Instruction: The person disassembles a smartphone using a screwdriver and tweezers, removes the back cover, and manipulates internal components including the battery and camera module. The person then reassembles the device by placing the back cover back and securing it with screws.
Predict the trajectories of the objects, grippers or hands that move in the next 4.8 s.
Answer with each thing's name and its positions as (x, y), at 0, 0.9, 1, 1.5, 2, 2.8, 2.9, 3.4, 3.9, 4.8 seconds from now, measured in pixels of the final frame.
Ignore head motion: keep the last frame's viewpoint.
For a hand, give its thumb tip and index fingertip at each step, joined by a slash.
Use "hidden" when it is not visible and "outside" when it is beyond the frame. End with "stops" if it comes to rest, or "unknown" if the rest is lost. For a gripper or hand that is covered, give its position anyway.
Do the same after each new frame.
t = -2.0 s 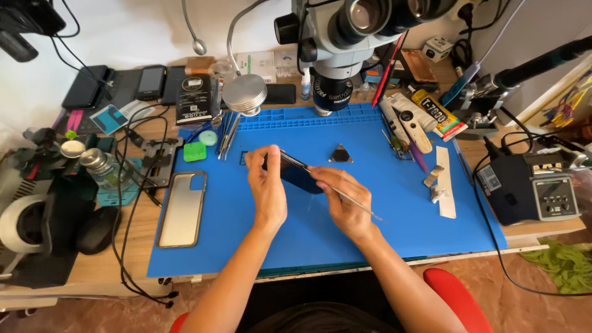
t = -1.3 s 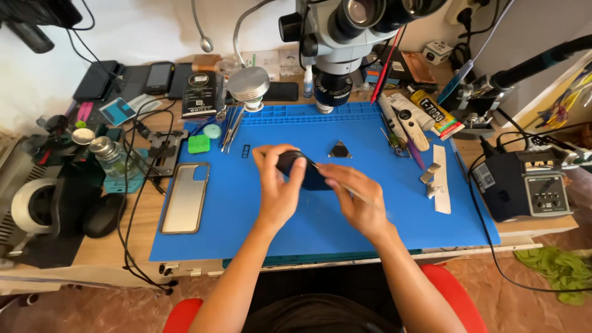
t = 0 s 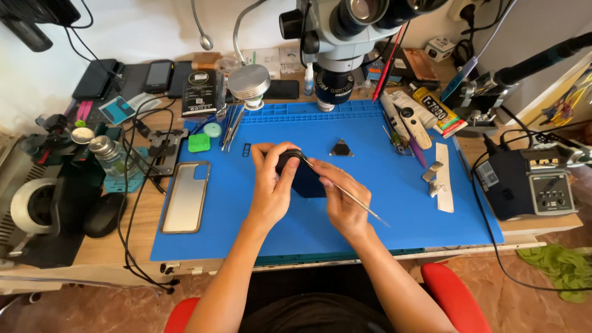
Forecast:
black smartphone body: (303, 176) (302, 177) (302, 177) (302, 176) (301, 161) (307, 160) stops
dark phone back cover: (303, 177) (302, 178) (302, 178) (302, 177) (301, 162) (307, 161) stops
thin metal pry tool: (349, 194) (370, 192) (368, 193) (368, 192) (364, 169) (372, 140) (369, 146) (369, 174) (376, 171) (376, 179)
left hand: (295, 157)/(297, 149) (318, 179)/(311, 169) (317, 179)/(310, 169) (316, 179)/(311, 168) (313, 161)/(307, 151) (320, 160)/(312, 154) (322, 161)/(315, 157) (320, 161)/(313, 158) (321, 160)/(314, 157) (324, 158)/(316, 159)
right hand: (321, 174)/(313, 168) (345, 182)/(331, 180) (346, 183)/(332, 181) (329, 180)/(327, 176) (325, 155)/(322, 154) (328, 149)/(326, 145) (333, 154)/(330, 151) (332, 166)/(328, 163) (337, 163)/(329, 157) (337, 169)/(331, 159)

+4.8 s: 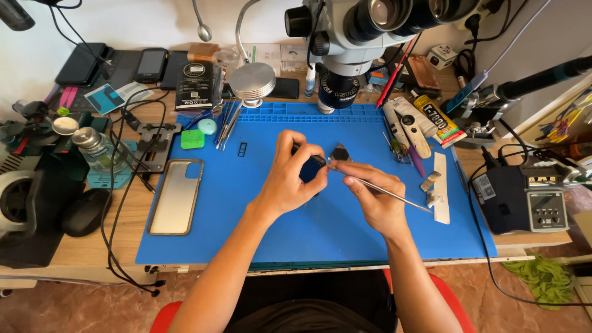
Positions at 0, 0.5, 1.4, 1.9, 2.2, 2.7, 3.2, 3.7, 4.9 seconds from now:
black smartphone body: (310, 167) (309, 169) (314, 170) (312, 168) (316, 167) (322, 160) (323, 165) stops
dark phone back cover: (310, 168) (309, 170) (314, 171) (312, 169) (316, 168) (322, 160) (323, 166) (320, 170) (318, 168)
thin metal pry tool: (381, 190) (380, 190) (388, 174) (385, 181) (389, 173) (394, 172) (399, 170) (396, 165) (378, 172)
left hand: (327, 165)/(318, 165) (325, 167)/(319, 167) (329, 167)/(324, 167) (329, 165)/(324, 165) (333, 163)/(327, 163) (340, 154)/(329, 155) (339, 163)/(331, 160) (338, 164)/(332, 163) (338, 169)/(321, 130)
right hand: (341, 177)/(335, 167) (337, 177)/(331, 172) (338, 172)/(336, 165) (336, 171)/(333, 170) (336, 165)/(332, 162) (351, 162)/(337, 156) (355, 163)/(345, 160) (352, 164)/(343, 163) (356, 162)/(342, 152)

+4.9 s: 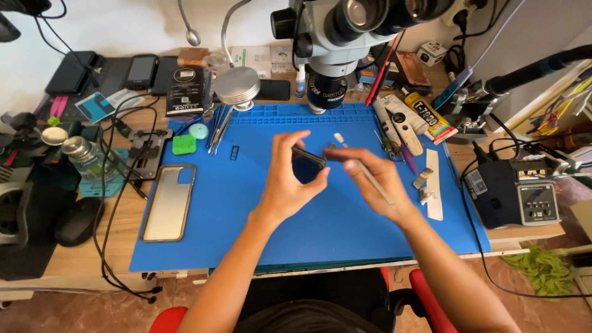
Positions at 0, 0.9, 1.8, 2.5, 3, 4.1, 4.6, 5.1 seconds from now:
black smartphone body: (307, 166) (310, 168) (299, 169) (283, 166) stops
dark phone back cover: (306, 168) (309, 169) (299, 170) (283, 167) stops
thin metal pry tool: (364, 170) (344, 184) (360, 196) (367, 185) (362, 189) hidden (358, 198) (368, 173)
left hand: (326, 169)/(307, 130) (327, 182)/(308, 137) (337, 189)/(326, 169) (317, 177)/(307, 173) (317, 180)/(307, 175) (323, 183)/(318, 170) (313, 175)/(310, 176) (309, 178)/(310, 177)
right hand: (343, 161)/(328, 152) (338, 168)/(324, 153) (342, 180)/(330, 170) (330, 178)/(322, 170) (327, 185)/(322, 178) (334, 182)/(326, 175) (334, 189)/(325, 182) (334, 176)/(326, 173)

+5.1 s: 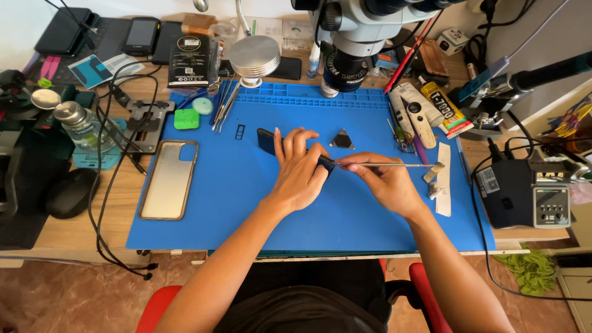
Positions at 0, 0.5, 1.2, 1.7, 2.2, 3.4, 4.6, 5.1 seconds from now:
black smartphone body: (294, 151) (295, 151) (296, 151) (296, 152) (295, 151) (303, 160) (305, 160) (315, 162)
dark phone back cover: (294, 152) (296, 152) (296, 151) (296, 153) (295, 152) (303, 161) (305, 161) (315, 163)
thin metal pry tool: (386, 165) (387, 163) (388, 165) (386, 176) (354, 207) (365, 177) (372, 171) (372, 131)
left hand: (320, 166)/(322, 164) (319, 168)/(322, 164) (318, 167)/(322, 165) (329, 175)/(325, 163) (332, 176)/(326, 160) (287, 134)/(278, 134) (286, 134)/(276, 135) (286, 133)/(290, 136)
right hand: (349, 165)/(340, 162) (352, 165)/(343, 164) (353, 164)/(344, 162) (344, 169)/(338, 166) (340, 181)/(328, 173) (332, 167)/(326, 166) (334, 165)/(325, 163) (358, 140)/(361, 145)

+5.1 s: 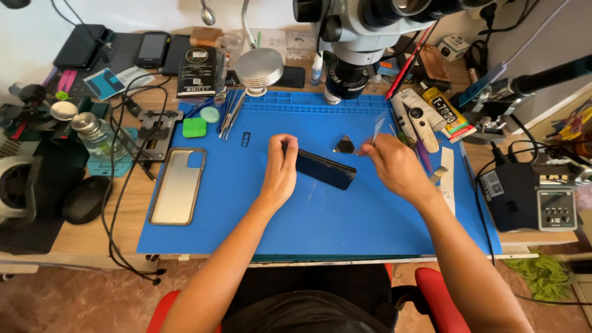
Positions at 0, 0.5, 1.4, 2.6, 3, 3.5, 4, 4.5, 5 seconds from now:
black smartphone body: (319, 167) (318, 165) (318, 151) (332, 143) (333, 144) (331, 156) (327, 173) stops
dark phone back cover: (319, 169) (318, 166) (313, 154) (312, 154) (308, 154) (302, 158) (297, 162) (302, 168) (301, 168)
thin metal pry tool: (375, 137) (370, 150) stops
left hand: (291, 141)/(294, 143) (295, 138)/(292, 135) (322, 154)/(298, 124) (314, 156)/(303, 124) (308, 157)/(300, 121) (305, 157)/(309, 138) (302, 156)/(298, 142) (308, 163)/(297, 135) (305, 162)/(296, 131)
right hand: (361, 146)/(364, 151) (328, 193)/(330, 151) (323, 169)/(328, 150) (342, 153)/(332, 138) (351, 153)/(336, 140) (342, 160)/(332, 152) (336, 170)/(338, 170) (325, 136)/(326, 164) (295, 132)/(313, 161)

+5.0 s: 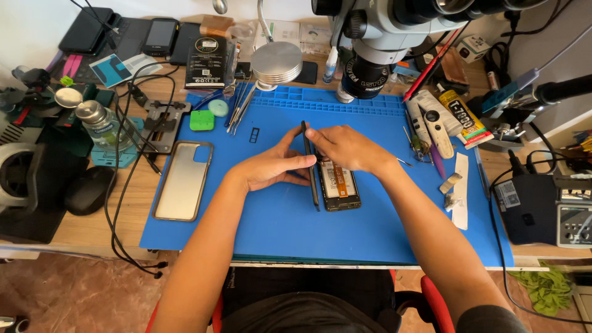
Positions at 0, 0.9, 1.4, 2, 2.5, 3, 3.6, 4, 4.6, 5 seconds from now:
black smartphone body: (339, 177) (339, 177) (339, 177) (339, 177) (339, 177) (339, 177) (339, 177) (339, 177) (327, 167) (315, 181)
dark phone back cover: (311, 166) (312, 167) (302, 155) (267, 121) (294, 127) (293, 132) (267, 138) stops
left hand: (318, 161)/(308, 127) (317, 160)/(306, 132) (312, 151)/(297, 117) (260, 117)/(251, 99) (286, 123)/(280, 107) (256, 133)/(250, 132) (259, 132)/(256, 132) (263, 131)/(260, 134) (273, 142)/(268, 133) (279, 137)/(282, 133)
right hand: (308, 129)/(324, 160) (300, 125)/(323, 164) (334, 119)/(338, 147) (359, 137)/(359, 136) (303, 144)/(308, 129) (303, 146)/(311, 129) (302, 132)/(301, 122) (367, 147)/(367, 143) (335, 193)/(333, 160) (336, 200)/(322, 174)

